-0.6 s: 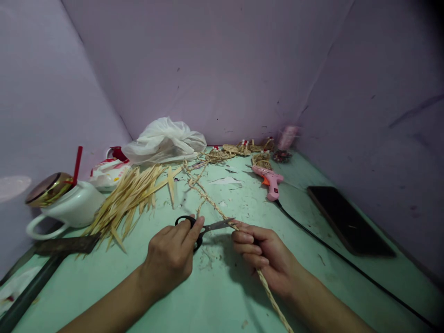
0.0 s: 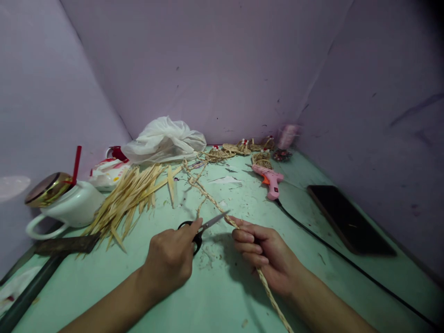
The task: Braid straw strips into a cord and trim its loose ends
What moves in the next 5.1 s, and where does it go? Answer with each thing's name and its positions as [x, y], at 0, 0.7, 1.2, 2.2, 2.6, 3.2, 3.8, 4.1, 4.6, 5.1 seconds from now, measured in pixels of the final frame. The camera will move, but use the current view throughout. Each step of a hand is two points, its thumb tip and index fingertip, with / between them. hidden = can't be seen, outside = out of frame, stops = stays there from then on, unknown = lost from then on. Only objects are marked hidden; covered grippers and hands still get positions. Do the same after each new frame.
black-handled scissors: [202, 228] [173, 209] [178, 184] [210, 196] [209, 198] [215, 211] [214, 215] [213, 215] [213, 209] [214, 211]
braided straw cord: [230, 221] [229, 213] [210, 217] [219, 231] [232, 208] [240, 217] [240, 218] [242, 219] [242, 213] [238, 217]
left hand: [187, 242]/[201, 220] [185, 216]/[176, 207] [188, 183]/[185, 182] [221, 204]/[211, 193] [203, 216]/[210, 201] [198, 223]/[217, 202] [197, 224]/[219, 208] [198, 227]/[220, 212] [196, 222]/[215, 202] [198, 221]/[218, 202]
right hand: [240, 229]/[238, 222] [241, 228]/[240, 220] [229, 244]/[221, 235] [218, 257]/[221, 256] [238, 222]/[232, 214] [240, 220]/[236, 214] [243, 224]/[236, 216] [243, 223]/[239, 216] [244, 213]/[238, 219] [242, 220]/[235, 215]

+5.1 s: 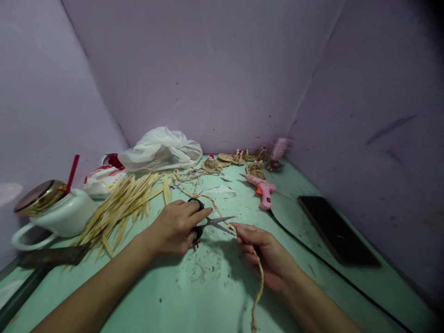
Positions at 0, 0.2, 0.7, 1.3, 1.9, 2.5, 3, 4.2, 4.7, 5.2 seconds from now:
black-handled scissors: [208, 221] [209, 222] [209, 225] [211, 226] [198, 203] [214, 221] [213, 223] [212, 228] [214, 231] [194, 212]
left hand: [192, 231]/[212, 212] [192, 230]/[213, 213] [192, 232]/[212, 220] [193, 235]/[214, 222] [196, 217]/[203, 201] [198, 236]/[215, 217] [197, 236]/[214, 213] [195, 237]/[216, 222] [196, 242]/[217, 224] [176, 223]/[193, 218]

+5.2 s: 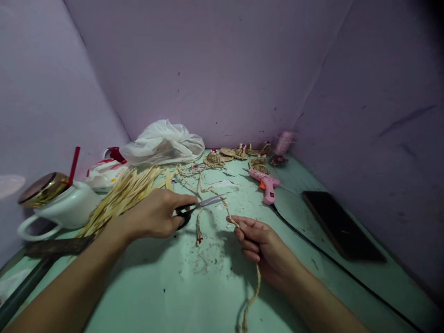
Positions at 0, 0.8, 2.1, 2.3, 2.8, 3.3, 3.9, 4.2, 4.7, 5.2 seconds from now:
black-handled scissors: [196, 205] [200, 196] [180, 215] [193, 212] [200, 214] [198, 213] [179, 205] [162, 219] [174, 212] [151, 224]
braided straw cord: [231, 219] [215, 234] [227, 229] [230, 223] [234, 223] [234, 224] [233, 219] [231, 217] [228, 215] [218, 224]
left hand: [179, 216]/[195, 212] [217, 209]/[206, 196] [167, 228]/[183, 217] [171, 222]/[193, 213] [180, 218]/[198, 215] [175, 214]/[201, 210] [165, 214]/[178, 213] [147, 224]/[154, 229] [178, 214]/[178, 217] [223, 220]/[221, 222]
right hand: [236, 229]/[230, 220] [217, 244]/[212, 246] [224, 242]/[227, 230] [225, 239]/[228, 227] [230, 235]/[230, 223] [228, 235]/[232, 225] [231, 230]/[229, 217] [229, 228]/[229, 221] [228, 228]/[224, 220] [220, 240]/[217, 236]

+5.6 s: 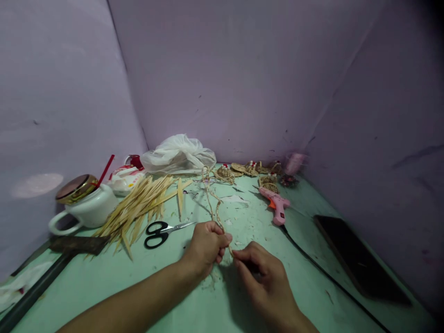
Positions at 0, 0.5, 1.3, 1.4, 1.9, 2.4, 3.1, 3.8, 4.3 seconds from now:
braided straw cord: [228, 246] [230, 235] [225, 239] [224, 240] [221, 242] [222, 239] [224, 246] stops
black smartphone: [355, 257] [355, 257] [355, 257] [355, 257] [355, 257] [355, 257] [355, 257] [350, 248] hidden
left hand: [234, 236]/[223, 237] [232, 225]/[231, 220] [229, 216]/[217, 221] [229, 219]/[218, 225] [222, 215]/[213, 222] [224, 216]/[214, 223] [229, 227]/[219, 234] stops
right hand: [232, 261]/[230, 262] [235, 250]/[236, 257] [227, 262]/[226, 265] [227, 267]/[229, 274] [224, 273]/[224, 269] [224, 271]/[226, 265] [320, 241]/[318, 231] [332, 245]/[344, 241] unknown

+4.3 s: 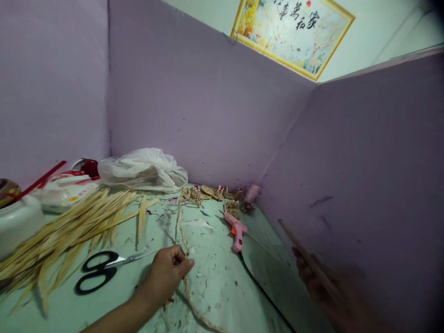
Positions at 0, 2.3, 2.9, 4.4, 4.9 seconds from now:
braided straw cord: [185, 276] [185, 254] [191, 258] [174, 273] [176, 270]
left hand: [193, 260]/[182, 267] [199, 259]/[182, 270] [194, 271]/[186, 278] [186, 248]/[181, 257] [187, 245]/[182, 256]

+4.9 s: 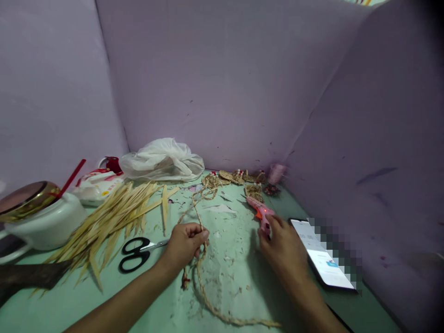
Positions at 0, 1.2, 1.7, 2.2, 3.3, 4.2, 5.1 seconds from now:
braided straw cord: [202, 255] [175, 242] [207, 210] [232, 203] [234, 209] [284, 190] [209, 203]
right hand: [256, 229]/[257, 220] [192, 280]/[198, 285] [227, 234]/[221, 243] [269, 220]/[259, 224] [272, 220]/[263, 225] unknown

